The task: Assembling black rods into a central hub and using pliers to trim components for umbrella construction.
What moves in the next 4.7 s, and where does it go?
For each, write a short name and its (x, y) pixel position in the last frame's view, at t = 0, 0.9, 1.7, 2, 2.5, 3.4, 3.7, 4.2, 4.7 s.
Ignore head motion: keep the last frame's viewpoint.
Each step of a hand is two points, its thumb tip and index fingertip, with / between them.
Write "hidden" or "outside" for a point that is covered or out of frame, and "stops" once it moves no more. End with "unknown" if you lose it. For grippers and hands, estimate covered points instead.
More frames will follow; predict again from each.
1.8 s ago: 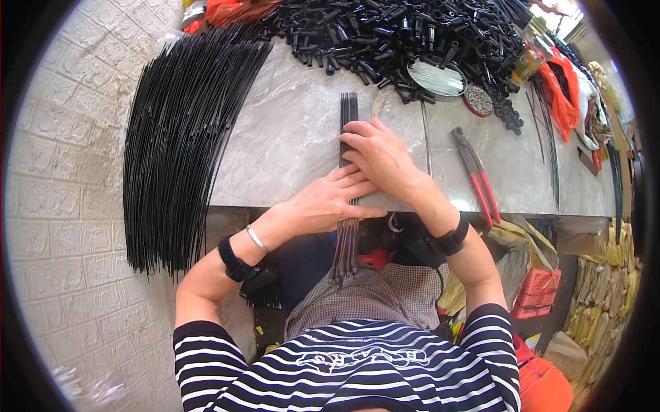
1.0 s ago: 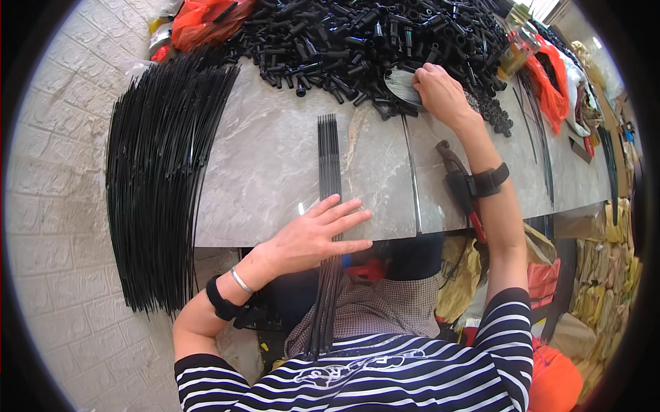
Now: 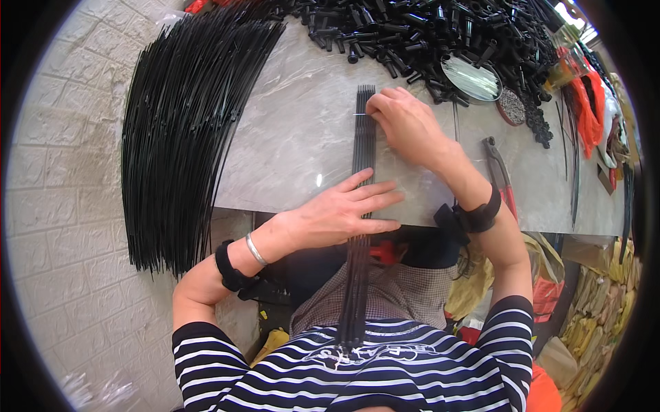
thin silver wire: (366, 114) hidden (388, 92) (383, 91) (382, 91) (377, 92) (375, 91) (373, 90) (380, 91)

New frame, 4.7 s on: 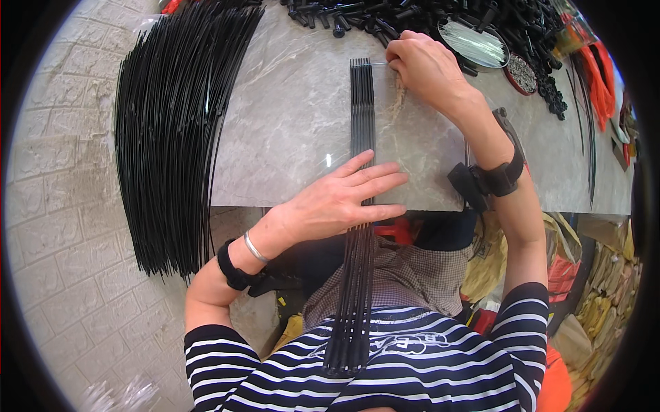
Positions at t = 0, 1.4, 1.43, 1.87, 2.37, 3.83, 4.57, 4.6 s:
bundle of black umbrella ribs: (361, 198) (349, 200) (348, 200) (346, 198) (353, 195) stops
thin silver wire: (372, 65) (353, 68) (352, 69) (351, 67) (354, 66) (349, 67) stops
thin silver wire: hidden hidden hidden hidden (373, 57) (357, 59) (348, 61) (348, 61)
left hand: (366, 210)/(405, 209) (355, 216)/(387, 208) (355, 216)/(387, 208) (353, 213)/(385, 207) (355, 211)/(392, 205) (357, 212)/(394, 207) (359, 213)/(386, 205) (360, 213)/(387, 205)
right hand: (400, 60)/(394, 57) (471, 38)/(469, 33) (476, 44)/(475, 40) (475, 43)/(474, 39) (401, 55)/(393, 53) (388, 57)/(381, 56) (375, 55)/(367, 53) (374, 53)/(366, 52)

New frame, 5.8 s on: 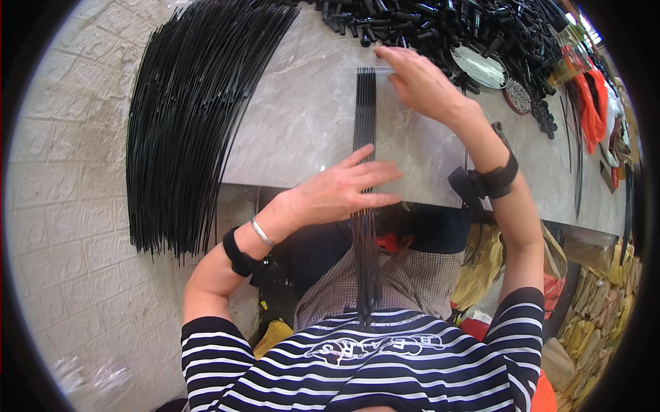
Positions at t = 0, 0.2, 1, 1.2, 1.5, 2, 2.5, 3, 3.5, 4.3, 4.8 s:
bundle of black umbrella ribs: (364, 185) (360, 175) (364, 177) (364, 180) (363, 182) (363, 212) (368, 192) (375, 192) (368, 183) (366, 197) (368, 204)
thin silver wire: (369, 72) (359, 72) (366, 75) (367, 80) (361, 79) (362, 113) (372, 79) (382, 80) (375, 94) (364, 119) (366, 122)
thin silver wire: (368, 68) (357, 68) (365, 70) (366, 76) (359, 73) (361, 108) (371, 74) (383, 75) (375, 88) (362, 112) (365, 117)
left hand: (364, 200)/(396, 197) (365, 198)/(393, 191) (371, 189)/(386, 173) (374, 198)/(392, 172) (375, 210)/(391, 175) (384, 247)/(401, 224) (379, 242)/(396, 239) (381, 233)/(399, 227) (378, 218)/(396, 217) (383, 215)/(404, 203) (388, 222)/(412, 209)
right hand: (395, 72)/(382, 54) (404, 172)/(376, 113) (362, 252)/(351, 234) (358, 268)/(344, 252) (365, 259)/(353, 246) (379, 260)/(373, 244) (475, 65)/(472, 60) (472, 63)/(473, 62) (493, 65)/(488, 59) (462, 247)/(457, 246) (447, 249)/(444, 246)

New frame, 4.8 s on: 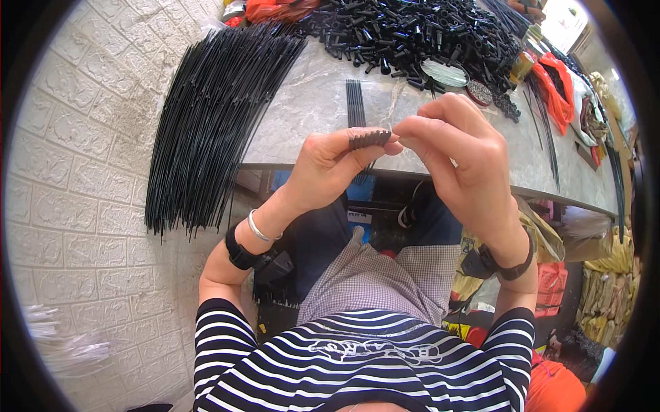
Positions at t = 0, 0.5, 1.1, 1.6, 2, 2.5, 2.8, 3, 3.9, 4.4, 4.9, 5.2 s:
bundle of black umbrella ribs: (362, 139) (362, 137) (357, 143) (360, 156) (374, 180) (409, 219) (476, 219) (455, 220) (384, 236) (423, 191) hidden hidden
thin silver wire: (357, 83) (357, 84) (354, 82) (353, 85) (358, 94) (369, 117) (375, 133) (380, 143) hidden hidden hidden hidden
thin silver wire: (356, 80) (356, 80) (353, 78) (352, 81) (358, 90) (368, 113) (374, 129) (378, 140) hidden hidden hidden hidden
thin silver wire: (388, 132) (371, 130) (337, 141) (387, 241) (405, 281) (437, 275) hidden hidden hidden hidden hidden hidden
left hand: (377, 152)/(393, 140) (378, 151)/(393, 137) (377, 166)/(385, 145) (375, 184)/(384, 166) (380, 193)/(383, 182) (398, 213)/(413, 199) (382, 191)/(407, 195) (370, 173)/(410, 175) (388, 167)/(399, 138) (456, 154)/(437, 114) unknown
right hand: (417, 141)/(410, 127) (406, 131)/(395, 115) (374, 146)/(359, 131) (375, 160)/(361, 141) (434, 171)/(436, 133) (379, 213)/(376, 175) (413, 196)/(411, 170) (416, 219)/(415, 194) (361, 231)/(377, 198) (395, 216)/(390, 215) (363, 205)/(361, 198) (374, 193)/(372, 188)

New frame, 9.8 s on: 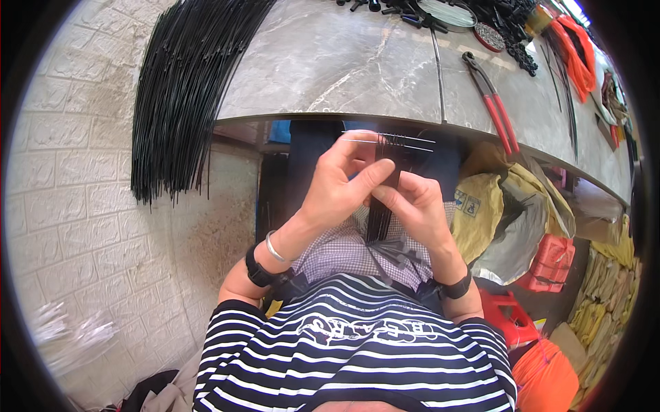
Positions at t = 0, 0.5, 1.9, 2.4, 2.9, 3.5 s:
bundle of black umbrella ribs: (379, 214) (382, 216) (384, 220) (384, 224) (384, 228) (393, 215)
thin silver wire: (388, 144) (394, 144) (396, 146) (395, 149) (403, 149) (415, 147)
thin silver wire: (388, 135) (395, 134) (400, 138) (398, 141) (403, 142) (415, 139)
left hand: (385, 163)/(387, 145) (383, 165)/(377, 154) (386, 170)/(385, 151) (384, 174)/(382, 154) (372, 165)/(380, 155) (361, 16)/(345, 12)
right hand: (377, 190)/(371, 190) (381, 189)/(374, 186) (384, 196)/(377, 189) (384, 201)/(376, 192) (382, 201)/(378, 189) (391, 195)/(389, 187)

